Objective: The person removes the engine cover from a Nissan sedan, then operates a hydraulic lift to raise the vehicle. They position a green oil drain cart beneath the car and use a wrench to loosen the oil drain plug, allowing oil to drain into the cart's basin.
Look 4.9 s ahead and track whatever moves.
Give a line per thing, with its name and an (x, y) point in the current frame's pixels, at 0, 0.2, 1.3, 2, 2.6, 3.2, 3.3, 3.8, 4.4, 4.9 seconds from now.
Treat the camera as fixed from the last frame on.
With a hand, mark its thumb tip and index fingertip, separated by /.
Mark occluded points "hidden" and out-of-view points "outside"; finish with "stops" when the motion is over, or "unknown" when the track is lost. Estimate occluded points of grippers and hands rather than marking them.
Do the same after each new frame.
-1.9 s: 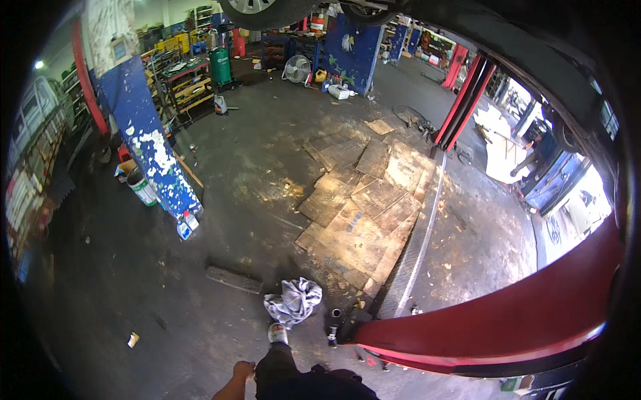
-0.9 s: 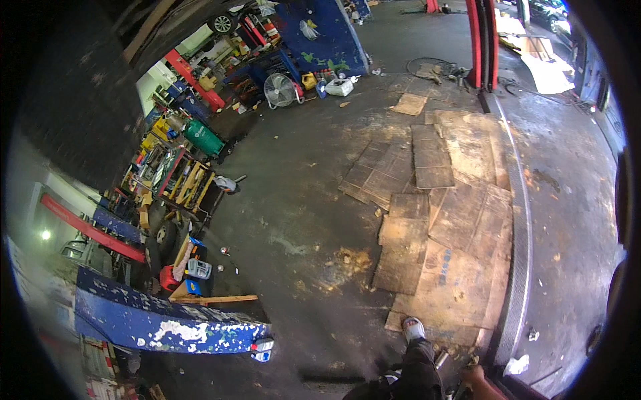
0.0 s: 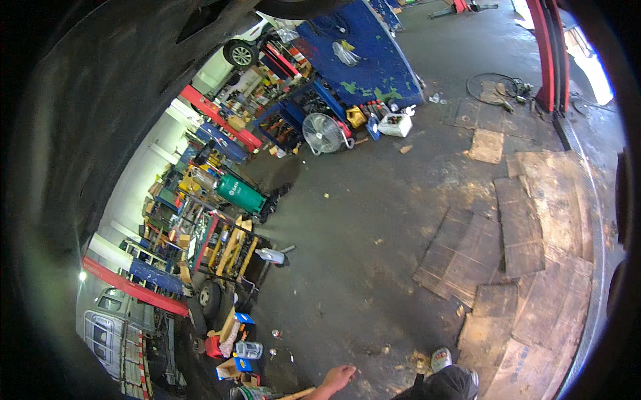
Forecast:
green oil drain cart with black basin: (234, 190) (234, 190) (234, 190) (234, 190) (234, 190) (234, 190) (234, 190) (234, 190) (234, 190) (237, 176)
left hand: (355, 370)/(355, 374) (356, 353)/(354, 354) (282, 300)/(286, 307) (261, 257)/(264, 261) (230, 214)/(232, 218) (229, 208)/(230, 210) (229, 205)/(230, 208) (232, 200)/(234, 203) (194, 201)/(195, 202) (214, 182)/(215, 185)
right hand: outside (467, 358)/(470, 356) (379, 265)/(384, 264) (330, 195)/(333, 194) (285, 181)/(287, 182) (257, 165)/(257, 166) (259, 165)/(259, 165) (265, 167)/(264, 168) (261, 165)/(266, 166) (233, 173)/(238, 173)

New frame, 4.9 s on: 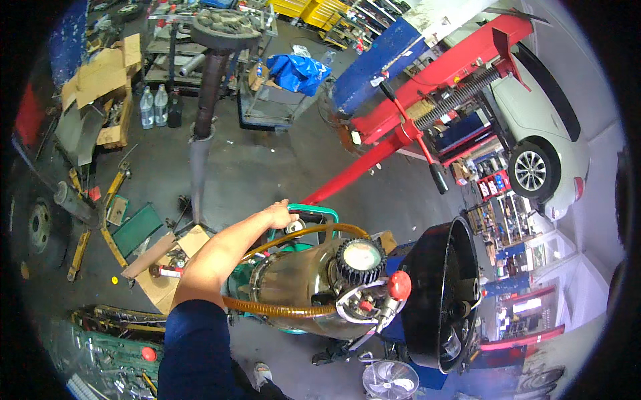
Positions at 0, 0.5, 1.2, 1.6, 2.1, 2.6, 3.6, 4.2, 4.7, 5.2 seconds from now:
green oil drain cart with black basin: (325, 285) (319, 294) (323, 350) (336, 377) outside outside outside outside outside outside
left hand: (298, 215)/(286, 201) (278, 223)/(269, 224) (256, 320)/(246, 316) (274, 388)/(261, 381) outside outside outside unknown

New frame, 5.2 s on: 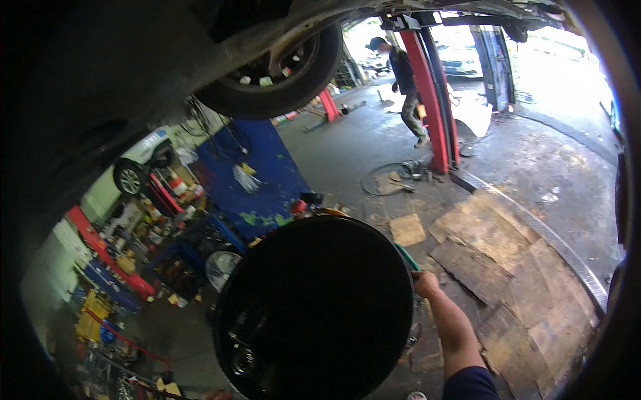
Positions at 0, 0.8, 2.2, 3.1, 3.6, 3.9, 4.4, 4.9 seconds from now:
green oil drain cart with black basin: (319, 305) (325, 291) (408, 276) stops
silver box-end wrench: hidden hidden hidden hidden outside outside outside (127, 386)
left hand: outside/(225, 392) (268, 363)/(269, 349) outside outside outside outside outside outside
right hand: (412, 283)/(412, 276) (440, 257)/(432, 249) outside outside (175, 398)/(179, 395) (173, 399)/(178, 397) outside (133, 399)/outside

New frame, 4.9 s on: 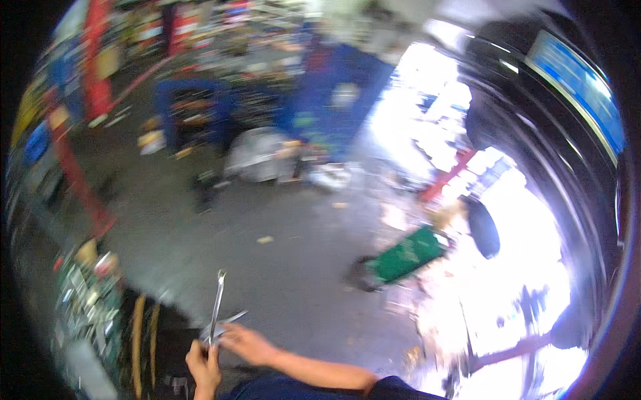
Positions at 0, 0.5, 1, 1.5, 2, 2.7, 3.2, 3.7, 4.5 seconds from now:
silver box-end wrench: (216, 308) (480, 285) (526, 214) (525, 185) (524, 174) (525, 176) hidden hidden (527, 181)
left hand: (218, 347)/(215, 349) (403, 345)/(397, 336) (406, 286)/(400, 285) (416, 300)/(407, 301) (426, 311)/(417, 314) (440, 317)/(433, 321) (413, 339)/(406, 341) (396, 358)/(390, 362) (393, 337)/(386, 342)
right hand: (228, 337)/(228, 330) (466, 297)/(458, 298) (519, 218)/(515, 217) (517, 197)/(517, 194) (519, 197)/(518, 194) (520, 198)/(520, 196) (516, 185)/(518, 183) unknown

